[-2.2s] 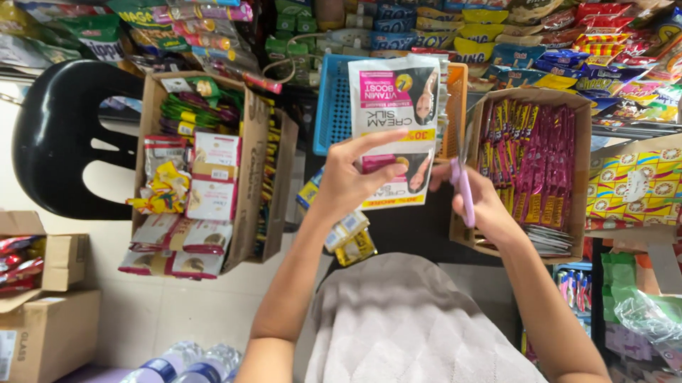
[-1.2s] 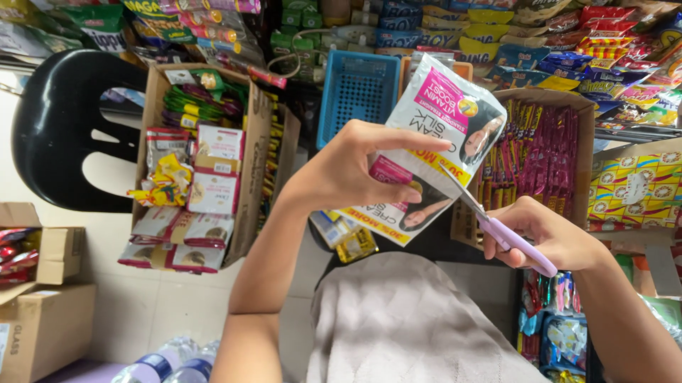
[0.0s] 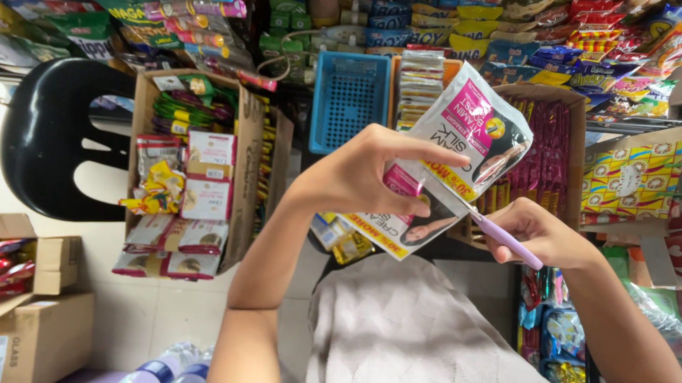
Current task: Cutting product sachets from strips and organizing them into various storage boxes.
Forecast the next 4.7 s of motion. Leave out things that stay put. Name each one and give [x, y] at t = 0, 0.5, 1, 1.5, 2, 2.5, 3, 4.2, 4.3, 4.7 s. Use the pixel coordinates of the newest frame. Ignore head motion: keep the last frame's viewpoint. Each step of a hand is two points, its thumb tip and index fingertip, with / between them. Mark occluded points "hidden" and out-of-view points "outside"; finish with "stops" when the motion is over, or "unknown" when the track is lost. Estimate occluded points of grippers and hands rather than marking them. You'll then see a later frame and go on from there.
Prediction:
lilac-handled scissors: [478, 218] [483, 231] [490, 241] [490, 240] [487, 239] [461, 208] [488, 140] [418, 118] [417, 134] [412, 123]
white and pink Cream Silk sachets: [474, 130] [486, 159] [481, 182] [482, 190] [486, 191] [488, 203] [430, 159] [409, 132] [408, 134] [415, 134]
white and pink Cream Silk sachets: [405, 218] [417, 234] [424, 244] [424, 250] [427, 251] [427, 257] [417, 212] [375, 175] [379, 179] [382, 179]
left hand: [423, 217]/[470, 161] [432, 229]/[487, 165] [448, 224]/[470, 183] [452, 228]/[478, 194] [456, 229]/[479, 195] [449, 228]/[479, 190] [417, 198]/[434, 172] [371, 163]/[370, 161] [375, 166]/[374, 163] [380, 166]/[380, 160]
right hand: [497, 261]/[512, 257] [496, 268]/[512, 265] [505, 280]/[510, 276] [504, 270]/[484, 231] [488, 264]/[474, 203] [470, 240]/[451, 205] [448, 160]/[452, 157] [424, 135]/[428, 127] [427, 148]/[427, 135] [434, 132]/[432, 116]

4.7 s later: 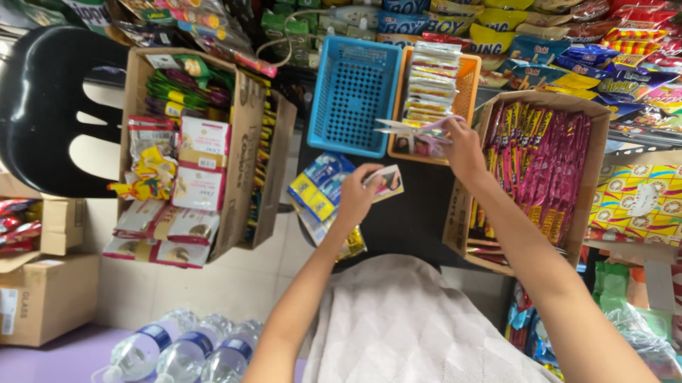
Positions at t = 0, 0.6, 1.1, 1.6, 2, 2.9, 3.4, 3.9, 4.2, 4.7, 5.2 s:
lilac-handled scissors: [420, 130] [389, 129] [429, 95] [442, 117] [398, 145] [385, 170] [411, 159] [404, 155] stops
white and pink Cream Silk sachets: [384, 182] [402, 185] [403, 165] [432, 137] [415, 138] [417, 134] [418, 128] stops
left hand: [379, 176]/[380, 169] [407, 167]/[417, 149] [412, 152]/[417, 118] [408, 145]/[406, 137] [378, 148]/[375, 140] [389, 151]/[394, 167] [408, 140]/[409, 133] [401, 139]/[406, 129] [401, 136]/[412, 123] stops
right hand: [443, 142]/[442, 125] [404, 137]/[403, 125] [430, 118]/[433, 113] [449, 135]/[452, 122] [419, 144]/[415, 132] [433, 127]/[432, 122] [424, 121]/[419, 117] [426, 108]/[423, 105] [423, 104]/[426, 95] [423, 104]/[422, 95] [440, 75]/[457, 65]

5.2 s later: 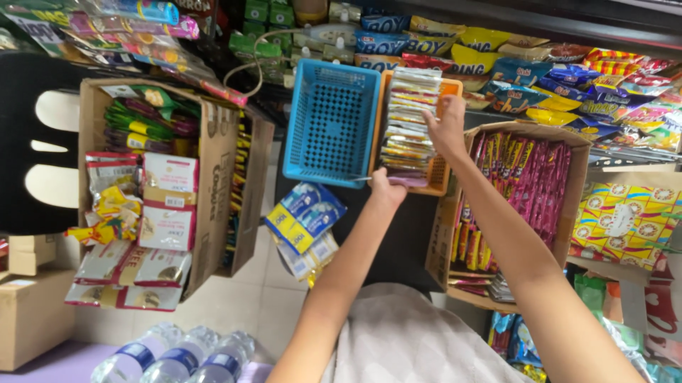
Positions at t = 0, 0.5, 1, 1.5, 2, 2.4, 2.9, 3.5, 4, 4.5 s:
lilac-handled scissors: [390, 179] [389, 174] [391, 173] [385, 176] [384, 174] [383, 171] [366, 184] [383, 222] [410, 243] [355, 235]
left hand: [385, 162]/[395, 149] [387, 158]/[398, 146] [388, 153]/[402, 142] [377, 161]/[398, 156] [378, 159]/[392, 154] [381, 155]/[399, 155] [370, 165]/[384, 166] [359, 247]/[354, 217] [321, 240]/[310, 217] [292, 239]/[295, 227]
right hand: [426, 109]/[443, 99] [438, 104]/[412, 107] [443, 113]/[419, 119] [418, 169]/[413, 163] [414, 165]/[410, 154] [409, 162]/[412, 158] [387, 211]/[394, 194] [375, 245]/[376, 239] [397, 267]/[401, 264] [331, 261]/[348, 254]

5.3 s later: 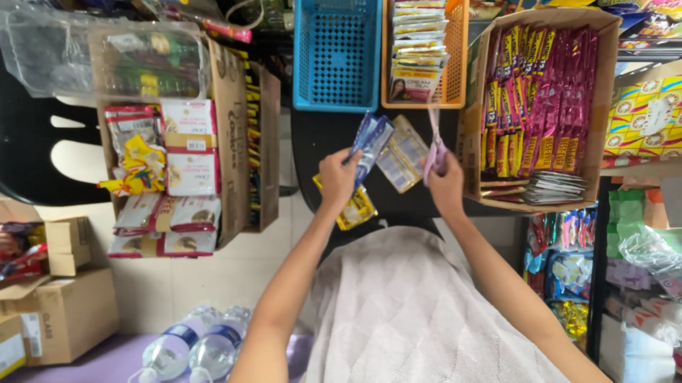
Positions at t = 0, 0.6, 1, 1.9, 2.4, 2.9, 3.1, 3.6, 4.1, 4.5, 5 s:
lilac-handled scissors: [436, 140] [418, 132] [440, 128] [400, 145] [385, 151] [446, 227] [465, 226] [485, 217] [476, 206] [481, 197] [495, 194]
blue and yellow sachet stack: [368, 147] [392, 148] [395, 156] [407, 154] stops
pale gold and silver sachets: [403, 154] [390, 165] [362, 149] stops
white and magenta Dove sachet bundle: [191, 146] [191, 146] [191, 146] [189, 143] [263, 155] [376, 119] [397, 117] [418, 105] [426, 112] [441, 123] [460, 127]
gold paper band with barcode: [191, 143] [191, 143] [191, 143] [236, 147] [266, 149] [383, 122] [404, 120] [424, 111] [434, 117] [456, 131] [477, 135]
left hand: [362, 150]/[355, 150] [389, 162]/[389, 150] [368, 164]/[370, 153] [192, 134]/[151, 132] [246, 144]/[239, 132] [354, 116]/[358, 77] [380, 109]/[391, 68] [406, 92]/[434, 56] [426, 105]/[434, 55] [452, 120]/[454, 73] [477, 116]/[476, 72]
right hand: [425, 164]/[429, 158] [397, 157]/[401, 149] [428, 154]/[438, 153] [392, 168]/[385, 167] [377, 187]/[378, 185] [477, 274]/[442, 259] [495, 277]/[459, 266] [513, 266]/[482, 260] [491, 256]/[467, 247] [495, 246]/[467, 234] [493, 243]/[476, 234]

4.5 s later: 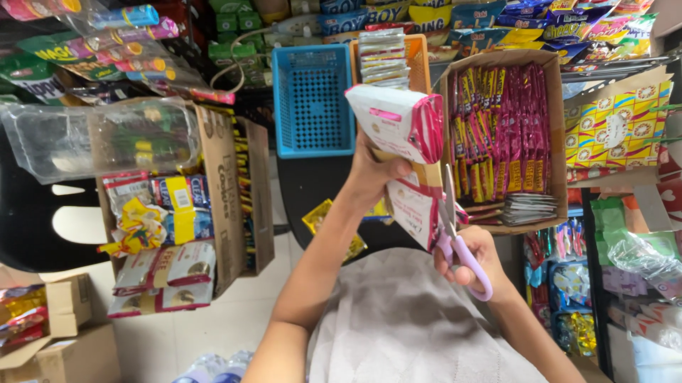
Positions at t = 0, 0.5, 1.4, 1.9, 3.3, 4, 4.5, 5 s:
lilac-handled scissors: [452, 234] [465, 229] [469, 227] [541, 208] [570, 173] [557, 170] [505, 167] [480, 172]
white and magenta Dove sachet bundle: [408, 168] [431, 167] [439, 166] [433, 151] [501, 157] [478, 162] [439, 166] [414, 178]
gold paper band with barcode: [423, 173] [445, 173] [451, 176] [432, 155] [306, 189] [315, 179] [167, 203] [166, 215]
left hand: [410, 171]/[408, 128] [433, 164]/[429, 124] [446, 164]/[445, 130] [424, 141]/[422, 116] [301, 178]/[292, 174] [306, 181]/[300, 171] [144, 211]/[150, 210] [155, 223]/[105, 228]
right hand: [468, 282]/[446, 270] [467, 279]/[455, 268] [457, 262]/[457, 269] [515, 242]/[495, 239] [522, 187]/[520, 176] [505, 190]/[509, 180] [464, 191]/[462, 176] [437, 201]/[433, 172]

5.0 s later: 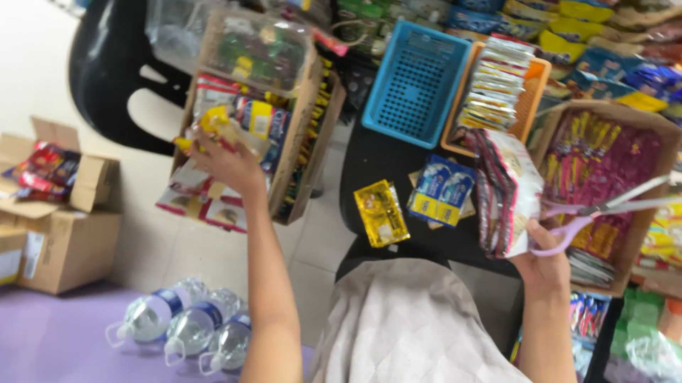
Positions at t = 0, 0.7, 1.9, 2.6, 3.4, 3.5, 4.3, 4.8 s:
lilac-handled scissors: [591, 213] [516, 223] outside outside [526, 150] [532, 140] [583, 69] [582, 48]
white and magenta Dove sachet bundle: [507, 193] [414, 190] [386, 188] stops
gold paper band with barcode: [243, 138] [245, 162] stops
gold and pink sachet stack: [571, 249] [571, 249] [576, 266] [634, 227] [521, 170] [523, 146] [550, 83] [557, 53]
left hand: [240, 141]/[201, 128] [421, 177]/[407, 159] [562, 268]/[562, 263] [587, 222]/[599, 212] [518, 172]/[543, 114] [509, 159]/[518, 132] [533, 82]/[518, 64] [557, 79]/[546, 58]
right hand: [529, 224]/[534, 194] [497, 239]/[511, 230] [673, 258]/[647, 265] [642, 255]/[640, 253] [512, 167]/[492, 162] [525, 152]/[501, 148] [565, 89]/[575, 88] [567, 68]/[571, 65]

